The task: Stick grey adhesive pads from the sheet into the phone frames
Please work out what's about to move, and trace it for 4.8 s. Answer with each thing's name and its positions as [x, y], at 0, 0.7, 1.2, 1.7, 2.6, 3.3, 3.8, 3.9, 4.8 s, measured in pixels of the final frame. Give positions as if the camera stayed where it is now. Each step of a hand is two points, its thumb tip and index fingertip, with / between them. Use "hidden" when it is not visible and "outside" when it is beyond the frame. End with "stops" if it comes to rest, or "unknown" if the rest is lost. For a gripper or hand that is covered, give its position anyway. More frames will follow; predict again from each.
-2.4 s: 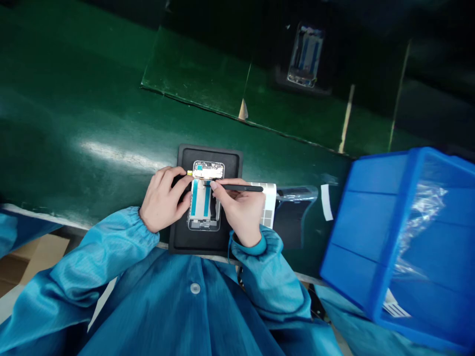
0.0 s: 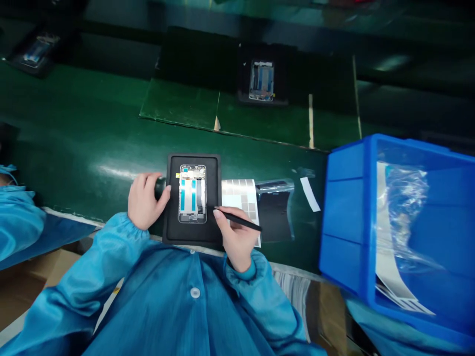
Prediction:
black tweezers: [237, 219] [243, 225] [276, 251] [301, 260] [293, 247] [292, 246] [292, 249] [297, 252] [263, 250]
black foam tray with phone frame: [192, 199] [116, 165] [113, 160] stops
black foam tray with phone frame: [262, 77] [262, 77] [267, 71] [231, 84] [189, 196] stops
left hand: [172, 190]/[168, 177] [98, 159]/[86, 148] [247, 89]/[235, 88] [199, 66]/[195, 76] [248, 237]/[257, 222] [247, 235]/[252, 227] [246, 236]/[251, 227] [246, 236]/[250, 227] [221, 235]/[221, 238]
right hand: [215, 211]/[218, 209] [228, 217]/[228, 216] [257, 241]/[257, 240] [283, 250]/[284, 247] [270, 241]/[272, 238] [269, 242]/[270, 239] [269, 243]/[270, 241] [271, 245]/[272, 243] [237, 245]/[241, 240]

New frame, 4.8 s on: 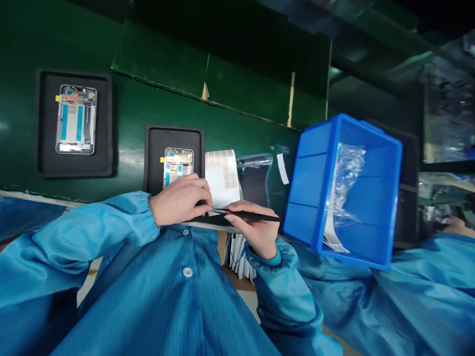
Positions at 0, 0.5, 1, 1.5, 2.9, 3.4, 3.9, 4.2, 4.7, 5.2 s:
black tweezers: [249, 216] [233, 199] [207, 171] [206, 169] [205, 170] [204, 172] [225, 193] [236, 201] [258, 207] [306, 198]
small grey adhesive pad: [216, 211] [199, 197] [179, 166] [178, 166] [178, 166] [178, 166] hidden hidden hidden hidden
left hand: [209, 206]/[208, 209] [178, 198]/[177, 190] [180, 207]/[179, 200] [165, 179]/[166, 170] [165, 179]/[167, 171] [170, 182]/[175, 169] [171, 186]/[179, 170] [168, 190]/[175, 172] [167, 192]/[171, 174] [258, 171]/[259, 154]
right hand: [225, 214]/[228, 209] [212, 197]/[215, 195] [185, 167]/[189, 167] [184, 168]/[188, 167] [184, 168]/[188, 168] [184, 169]/[188, 168] [204, 187]/[208, 186] [216, 194]/[220, 193] [243, 201]/[247, 200] [289, 187]/[292, 186]

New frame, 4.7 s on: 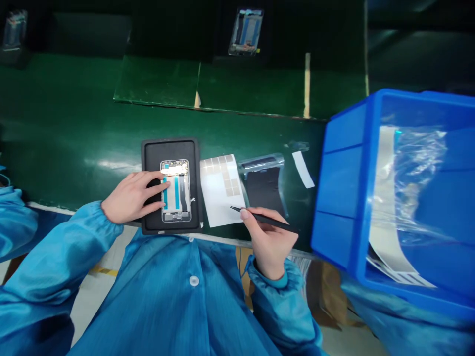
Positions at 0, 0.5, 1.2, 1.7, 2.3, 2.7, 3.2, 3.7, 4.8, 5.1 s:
black tweezers: [260, 218] [325, 206] [330, 197] [324, 198] [328, 196] [295, 194] [197, 168] [193, 168] stops
black adhesive sheet on clear film: [265, 187] [264, 190] [267, 201] [266, 202] [263, 202] [260, 194] stops
left hand: [162, 203]/[168, 185] [260, 177]/[259, 157] [281, 178]/[282, 178] [279, 179]/[277, 182] [273, 178]/[270, 176] [197, 163]/[203, 151] [163, 186]/[167, 174] stops
right hand: [241, 210]/[247, 209] [299, 193]/[306, 192] [302, 186]/[312, 184] [296, 188]/[305, 186] [302, 182]/[308, 183] [262, 184]/[268, 182] [176, 168]/[182, 169] stops

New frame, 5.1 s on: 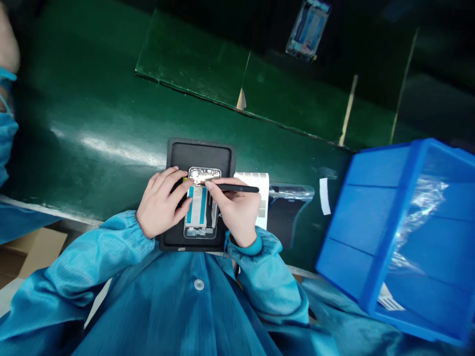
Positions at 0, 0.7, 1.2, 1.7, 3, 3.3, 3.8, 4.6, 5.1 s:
black tweezers: [231, 188] [263, 208] [259, 229] [261, 233] [310, 265] [331, 264] [311, 220] [297, 216] [297, 216]
black foam tray with phone frame: [197, 196] [197, 196] [175, 193] [93, 141] hidden hidden hidden hidden hidden
black foam tray with phone frame: [307, 28] [307, 28] [307, 28] [307, 28] [208, 117] [186, 196] [189, 189] stops
white sheet of grey adhesive pads: [255, 199] [255, 199] [255, 199] [255, 199] [255, 199] [255, 199] [255, 199] [243, 213] [243, 213]
left hand: [189, 197]/[193, 182] [189, 204]/[201, 187] [143, 182]/[134, 187] [199, 102]/[189, 88] [181, 51]/[173, 45] [203, 139]/[210, 131] [250, 207]/[262, 192] [245, 209]/[259, 195] [246, 209]/[259, 196]
right hand: [208, 182]/[211, 181] [236, 197]/[241, 195] [241, 221]/[242, 217] [245, 225]/[242, 221] [294, 254]/[287, 247] [302, 247]/[303, 240] [282, 213]/[284, 209] [275, 209]/[276, 206] [274, 209]/[275, 206]

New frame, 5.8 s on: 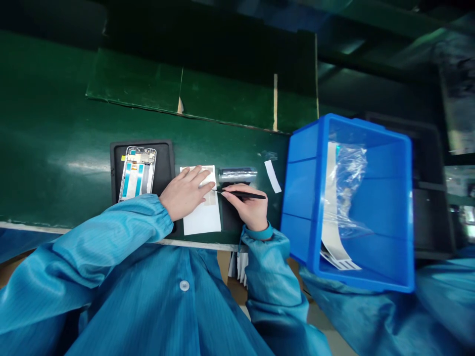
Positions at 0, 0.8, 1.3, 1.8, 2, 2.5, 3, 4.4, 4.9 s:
black tweezers: [241, 195] [217, 213] [201, 207] [168, 172] [163, 168] [163, 168] [163, 168] [171, 192] [170, 194]
small grey adhesive pad: hidden [182, 209] [165, 205] [139, 176] [137, 173] [138, 172] [138, 172] hidden hidden
left hand: [203, 197]/[213, 184] [179, 206]/[179, 209] [145, 207]/[147, 197] [152, 212]/[149, 205] [133, 193]/[134, 182] [131, 187]/[131, 175] [131, 187]/[132, 175] [133, 191]/[144, 178] [133, 189]/[137, 174]
right hand: [223, 192]/[225, 190] [194, 212]/[197, 208] [178, 204]/[182, 202] [146, 172]/[154, 172] [143, 170]/[149, 170] [143, 171]/[148, 169] [143, 170]/[148, 170] [150, 191]/[155, 188] [150, 194]/[155, 191]

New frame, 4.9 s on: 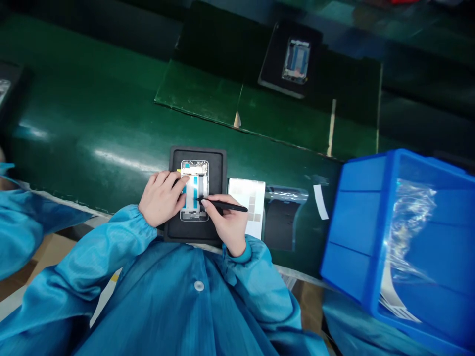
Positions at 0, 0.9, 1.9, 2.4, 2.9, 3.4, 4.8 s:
black tweezers: [224, 205] [270, 232] [298, 253] [308, 244] [292, 227] [292, 228] [263, 235]
black foam tray with phone frame: [195, 195] [143, 155] hidden hidden hidden hidden hidden
black foam tray with phone frame: [292, 59] [292, 59] [226, 77] [169, 183] [196, 196] stops
white sheet of grey adhesive pads: [246, 205] [246, 205] [246, 205] [246, 205] [246, 205] [246, 215] [245, 212]
left hand: [183, 192]/[188, 178] [153, 118]/[146, 106] [207, 79]/[198, 64] [192, 128]/[185, 120] [251, 217]/[256, 210] [249, 221]/[255, 212] [218, 220]/[217, 224]
right hand: [204, 201]/[207, 198] [246, 224]/[248, 223] [280, 244]/[279, 241] [284, 234]/[284, 231] [273, 221]/[273, 218] [271, 222]/[272, 220] [235, 229]/[242, 226]

